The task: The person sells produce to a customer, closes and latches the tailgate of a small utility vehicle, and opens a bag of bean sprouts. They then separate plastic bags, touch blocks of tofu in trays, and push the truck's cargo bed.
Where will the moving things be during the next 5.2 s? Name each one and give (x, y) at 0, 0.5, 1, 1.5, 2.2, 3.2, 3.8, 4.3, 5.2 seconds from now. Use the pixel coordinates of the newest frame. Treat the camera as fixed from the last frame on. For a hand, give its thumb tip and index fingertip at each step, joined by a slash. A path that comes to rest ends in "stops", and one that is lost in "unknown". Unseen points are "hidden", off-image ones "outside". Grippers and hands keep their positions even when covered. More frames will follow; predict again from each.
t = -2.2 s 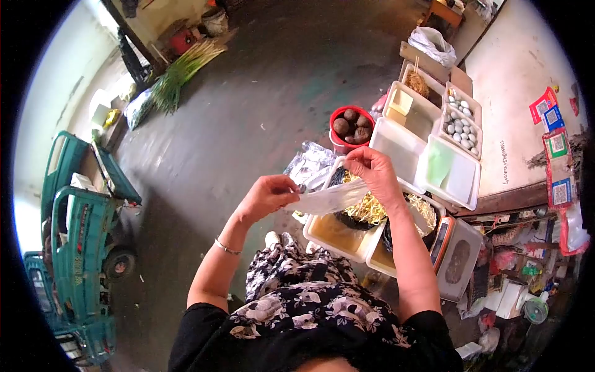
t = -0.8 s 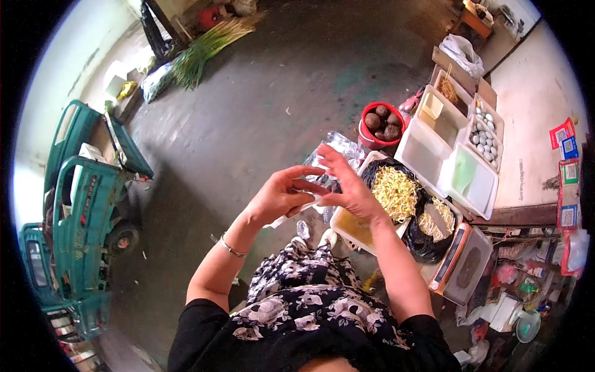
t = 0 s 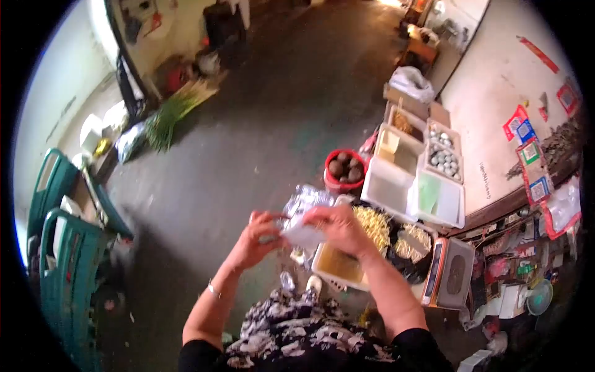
clear plastic sheet: (299, 230) (312, 232) (295, 221) (289, 210) (284, 232) (302, 231) (303, 220) (298, 223) (354, 209)
left hand: (285, 242)/(284, 234) (276, 251)/(277, 249) (242, 218)/(246, 221) (244, 198)/(246, 200) (237, 206)/(241, 204) (275, 259)/(274, 260) (248, 210)/(255, 214) (242, 196)/(252, 199) (324, 175)/(326, 179)
right hand: (308, 224)/(303, 222) (331, 201)/(329, 204) (338, 190)/(334, 193) (323, 198)/(322, 203) (336, 210)/(338, 213) (322, 198)/(319, 201) (359, 192)/(352, 199) (359, 205)/(354, 206) (391, 227)/(388, 224)

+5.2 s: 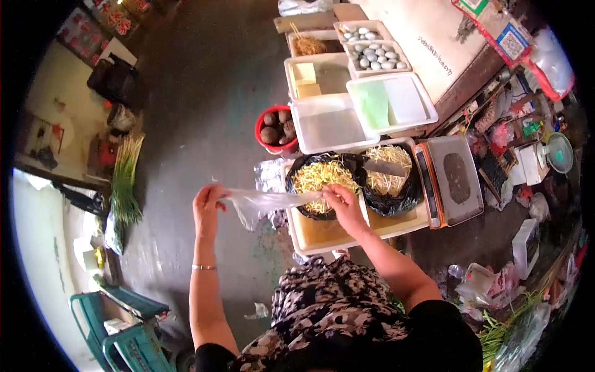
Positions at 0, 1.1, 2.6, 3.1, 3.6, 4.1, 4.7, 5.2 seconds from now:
clear plastic sheet: (268, 202) (309, 180) (402, 98) (409, 98) (412, 98) (412, 101) (401, 102) (394, 101)
left hand: (216, 189)/(221, 190) (270, 130)/(274, 130) (385, 73)/(383, 75) (399, 70)/(397, 71) (408, 70)/(407, 68) (409, 79)/(414, 72) (409, 74)/(415, 68) (376, 93)/(372, 82)
right hand: (326, 193)/(321, 191) (357, 199)/(356, 198) (429, 122)/(430, 123) (432, 122)/(434, 124) (436, 124)/(437, 125) (440, 128)/(440, 125) (411, 107)/(416, 95) (411, 103)/(417, 92)

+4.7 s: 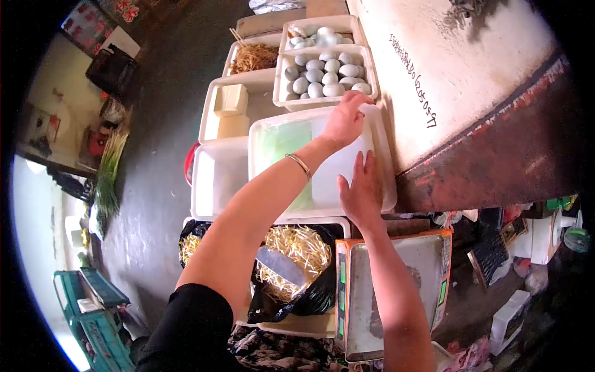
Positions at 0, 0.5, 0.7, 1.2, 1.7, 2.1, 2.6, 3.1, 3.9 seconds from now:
clear plastic sheet: (325, 167) (314, 164) (315, 165) (312, 164) (309, 166) (309, 164) (301, 165) stops
left hand: (357, 112)/(370, 101) (286, 147)/(285, 126) (282, 144)/(277, 128) (271, 187)/(269, 165) (284, 226)/(288, 200) (285, 229)/(284, 203) (273, 231)/(277, 208) (269, 229)/(270, 213) (248, 284)/(249, 259)
right hand: (344, 178)/(363, 154) (346, 171)/(365, 148) (347, 171)/(367, 148) (348, 171)/(362, 147) (334, 175)/(337, 152) (339, 132)/(356, 115) (328, 165)/(339, 145) (346, 206)/(361, 207) (240, 192)/(258, 167)

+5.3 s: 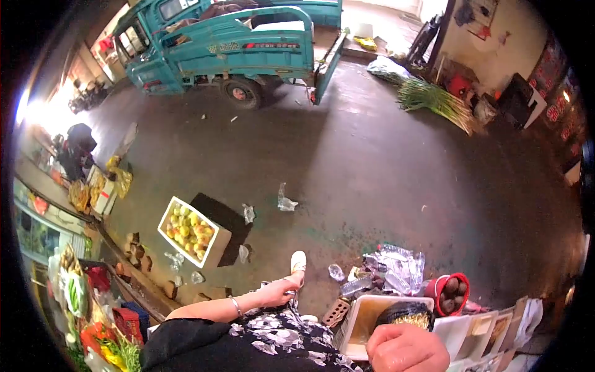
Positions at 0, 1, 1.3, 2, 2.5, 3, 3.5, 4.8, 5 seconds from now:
teal truck tailgate: (329, 65) (329, 65) (329, 65) (329, 65) (329, 65) (347, 78) (349, 85) (325, 42) (326, 47)
left hand: (293, 298)/(299, 291) (335, 140)/(335, 137) (336, 110)/(333, 109) (300, 6)/(295, 9) (292, 10)/(290, 14) (291, 9)/(285, 14) (288, 9)/(282, 14) (296, 13)/(291, 16) (296, 13)/(290, 16)
right hand: outside (440, 14)/(425, 27) (433, 3)/(421, 13) (365, 41)/(364, 45) (345, 65)/(344, 74) (338, 74)/(334, 82) (356, 71)/(353, 79) (331, 14)/(335, 16) (331, 15)/(335, 16)

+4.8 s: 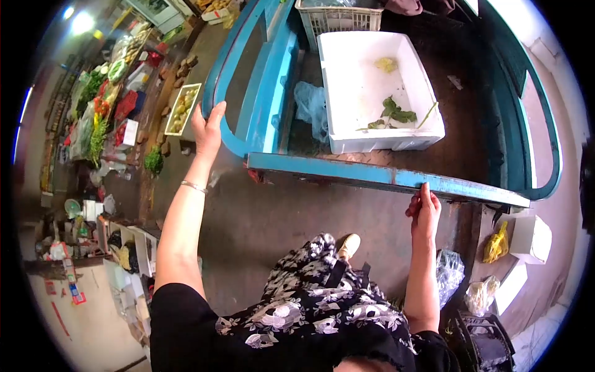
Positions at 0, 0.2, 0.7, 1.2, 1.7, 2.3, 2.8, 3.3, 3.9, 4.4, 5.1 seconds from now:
teal truck tailgate: (390, 179) (390, 184) (399, 205) (395, 210) (395, 210) (395, 210) (395, 210) (403, 187) (401, 190) (410, 193) (426, 192)
left hand: (221, 104)/(218, 100) (220, 104)/(215, 98) (206, 103)/(202, 103) (190, 103)/(207, 110) (189, 113)/(202, 113) (192, 112)/(207, 116) (249, 110)/(223, 103) (485, 181)/(476, 165) stops
right hand: (427, 187)/(420, 199) (427, 186)/(421, 200) (474, 196)/(470, 205) (556, 192)/(549, 188) (556, 194)/(548, 187) (553, 195)/(549, 194) (549, 200)/(548, 195) (516, 207)/(503, 208) (512, 219)/(509, 217) (514, 213)/(505, 212) (511, 218)/(505, 207)

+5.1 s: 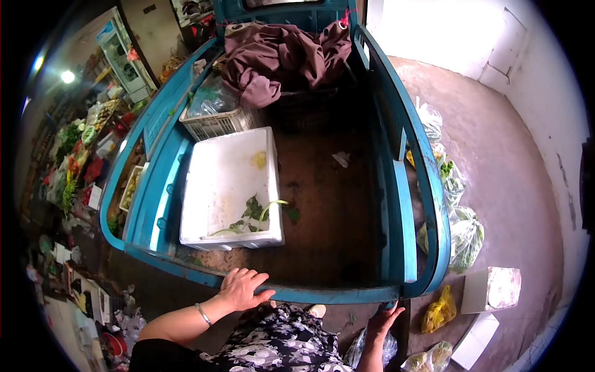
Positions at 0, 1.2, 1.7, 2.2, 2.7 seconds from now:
teal truck tailgate: (263, 290) (203, 281) stops
left hand: (272, 293)/(266, 277) (182, 350)/(184, 341) (142, 327)/(148, 326) (125, 313)/(127, 310) (114, 251)/(115, 246)
right hand: (401, 308)/(393, 295) (210, 329)/(209, 321) (105, 224)/(113, 202) (115, 172)/(118, 152) (121, 159)/(127, 135)

